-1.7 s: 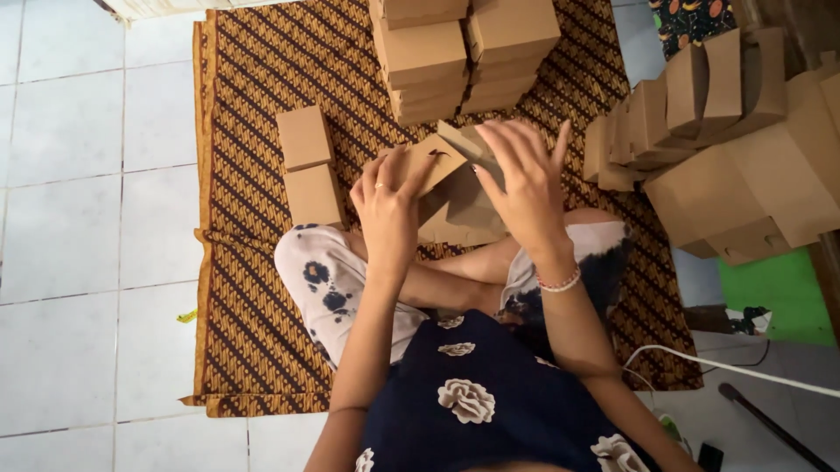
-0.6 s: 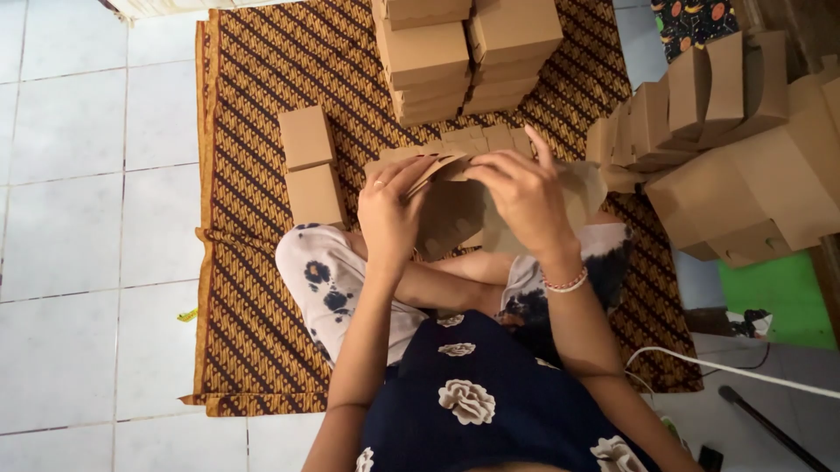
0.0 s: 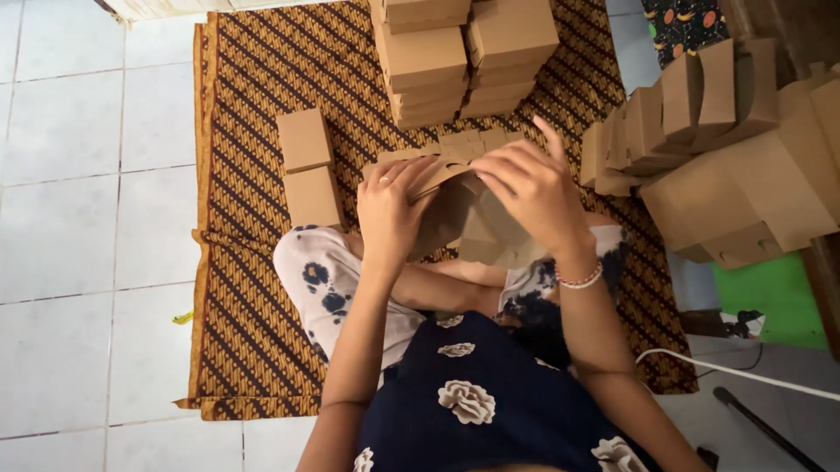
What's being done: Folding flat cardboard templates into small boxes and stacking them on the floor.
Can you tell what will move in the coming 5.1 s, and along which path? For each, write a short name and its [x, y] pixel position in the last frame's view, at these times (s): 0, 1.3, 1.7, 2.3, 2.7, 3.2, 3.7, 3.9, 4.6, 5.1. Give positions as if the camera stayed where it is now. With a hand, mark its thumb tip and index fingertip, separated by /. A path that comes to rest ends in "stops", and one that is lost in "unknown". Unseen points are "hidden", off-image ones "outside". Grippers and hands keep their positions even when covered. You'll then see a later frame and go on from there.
folded brown cardboard box: [466, 203] [461, 182] [455, 172] [461, 176] [461, 176] [468, 173] [470, 173] [468, 174] [424, 156] [383, 156]
left hand: [441, 192]/[440, 160] [494, 191]/[484, 180] [470, 181]/[473, 176] [469, 177]/[472, 176] [470, 178]/[477, 175] [469, 179]/[475, 180] [477, 183]/[481, 186] [483, 184]/[487, 185] [443, 159]/[445, 163] [398, 159]/[381, 144]
right hand: [480, 176]/[475, 167] [487, 150]/[493, 153] [494, 150]/[499, 153] [488, 159]/[497, 161] [485, 161]/[495, 165] [485, 165]/[492, 168] [490, 165]/[500, 169] [489, 168]/[501, 173] [507, 170]/[497, 151] [476, 198]/[481, 183]

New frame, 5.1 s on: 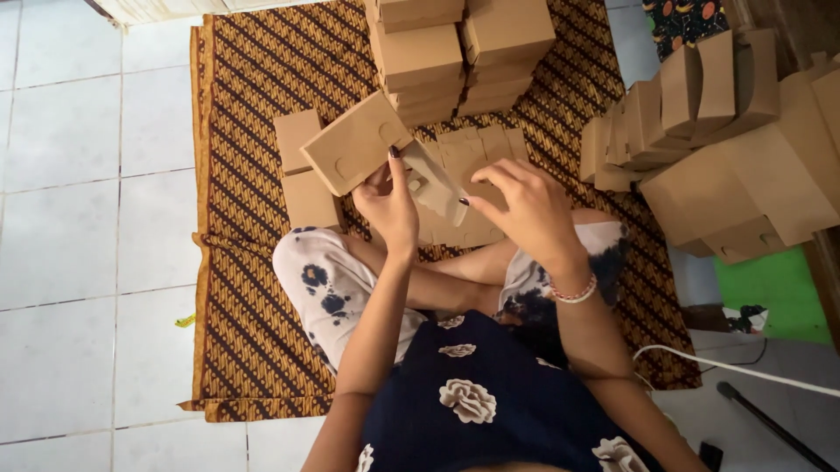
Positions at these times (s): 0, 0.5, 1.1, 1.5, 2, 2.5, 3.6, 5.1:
folded brown cardboard box: [378, 155] [381, 159] [411, 172] [436, 191] [446, 192] [444, 186] [426, 187] [430, 186]
left hand: [394, 158]/[376, 144] [398, 156]/[395, 152] [411, 167]/[406, 166] [434, 179]/[431, 188] [484, 201]/[479, 203] [481, 195]/[487, 193] [458, 167]/[471, 165] [461, 170]/[465, 161]
right hand: [471, 196]/[476, 181] [473, 191]/[476, 184] [486, 179]/[491, 181] [479, 177]/[490, 177] [481, 177]/[486, 174] [482, 152]/[485, 152] [471, 146]/[471, 141] [467, 143]/[472, 138]

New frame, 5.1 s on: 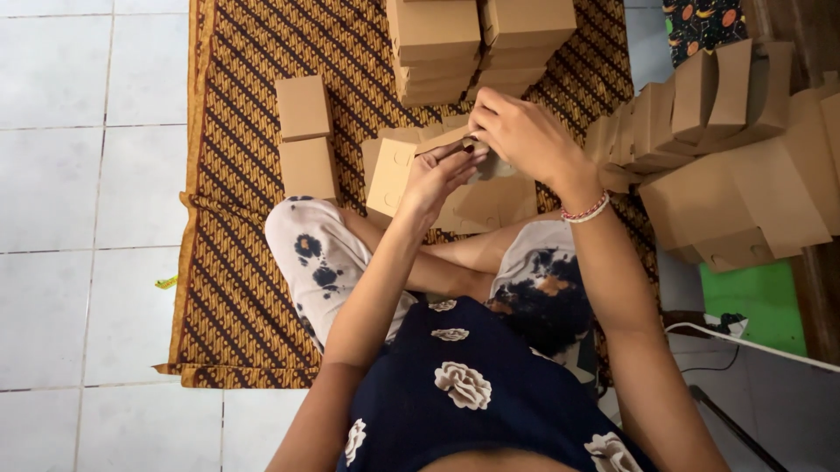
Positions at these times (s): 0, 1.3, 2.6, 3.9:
folded brown cardboard box: [433, 168] [438, 167] [515, 142] [485, 159]
left hand: [467, 155]/[471, 146] [449, 136]/[453, 148] [392, 133]/[439, 120] [350, 164]/[425, 124]
right hand: [477, 127]/[483, 122] [475, 149]/[476, 145] [599, 126]/[612, 91] [575, 161]/[584, 128]

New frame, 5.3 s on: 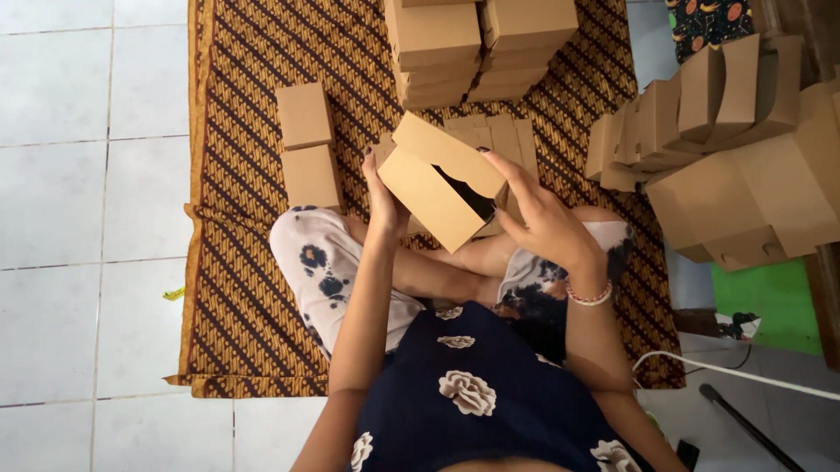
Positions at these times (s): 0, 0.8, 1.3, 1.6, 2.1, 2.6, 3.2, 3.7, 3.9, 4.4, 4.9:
left hand: [365, 151]/[399, 149] [379, 152]/[410, 161] [377, 150]/[409, 157] [377, 151]/[410, 158] [371, 155]/[406, 160] [371, 155]/[404, 159] [376, 162]/[405, 165] [366, 180]/[410, 178] [372, 184]/[420, 178] [401, 173]/[420, 173] [373, 176]/[415, 171]
right hand: [502, 203]/[483, 148] [498, 210]/[465, 191] [491, 213]/[464, 194] [491, 209]/[464, 181] [485, 205]/[468, 178] [484, 204]/[465, 181] [484, 201]/[468, 178] [479, 208]/[468, 178] [476, 208]/[465, 174] [479, 207]/[466, 181] [439, 247]/[455, 189]

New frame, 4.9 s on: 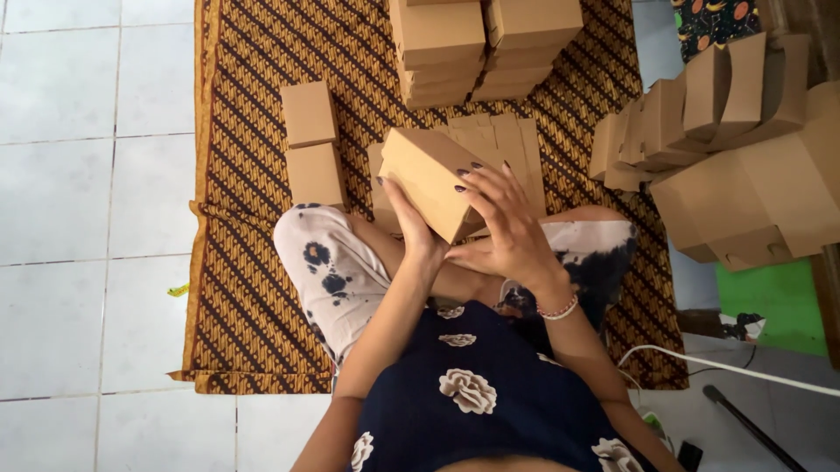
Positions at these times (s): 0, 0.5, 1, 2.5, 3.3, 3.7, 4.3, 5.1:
folded brown cardboard box: [440, 181] [461, 173] [480, 174] outside outside stops
left hand: [376, 176]/[418, 172] [374, 166]/[399, 147] [449, 207]/[419, 177] [457, 272]/[455, 261] [455, 269]/[453, 259] stops
right hand: [441, 247]/[457, 189] [497, 217]/[485, 202] [510, 197]/[537, 173] outside [566, 53]/[588, 36] [512, 184]/[528, 178] [510, 201]/[539, 184] [523, 178]/[526, 181]

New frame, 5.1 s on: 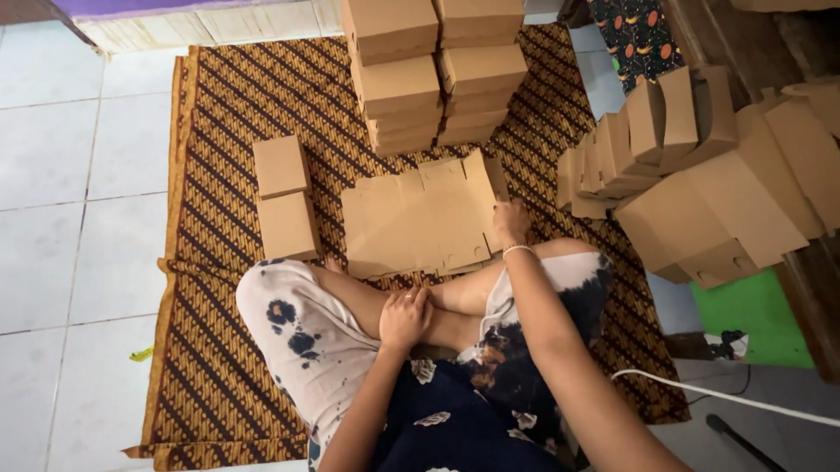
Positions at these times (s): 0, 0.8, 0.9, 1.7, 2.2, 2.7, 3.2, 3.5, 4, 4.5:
flat cardboard box template: [420, 219] [452, 198] [457, 200] [435, 231] [437, 239] [447, 201] [452, 201] [465, 196] [442, 191] [440, 195]
left hand: [427, 302]/[427, 295] [451, 284]/[432, 245] [466, 274]/[432, 228] [396, 271]/[421, 238] [389, 248]/[414, 222] [419, 169]/[410, 213] [438, 196]/[434, 177] [434, 199]/[438, 160] [466, 215]/[472, 190] [476, 218]/[479, 195]
right hand: [495, 210]/[499, 213] [532, 238]/[531, 219] [518, 262]/[515, 241] [492, 232]/[492, 190] [507, 204]/[506, 203] [513, 180]/[505, 179] [529, 173]/[530, 179] [542, 163]/[545, 170] [517, 181]/[522, 192] [506, 185]/[511, 192]

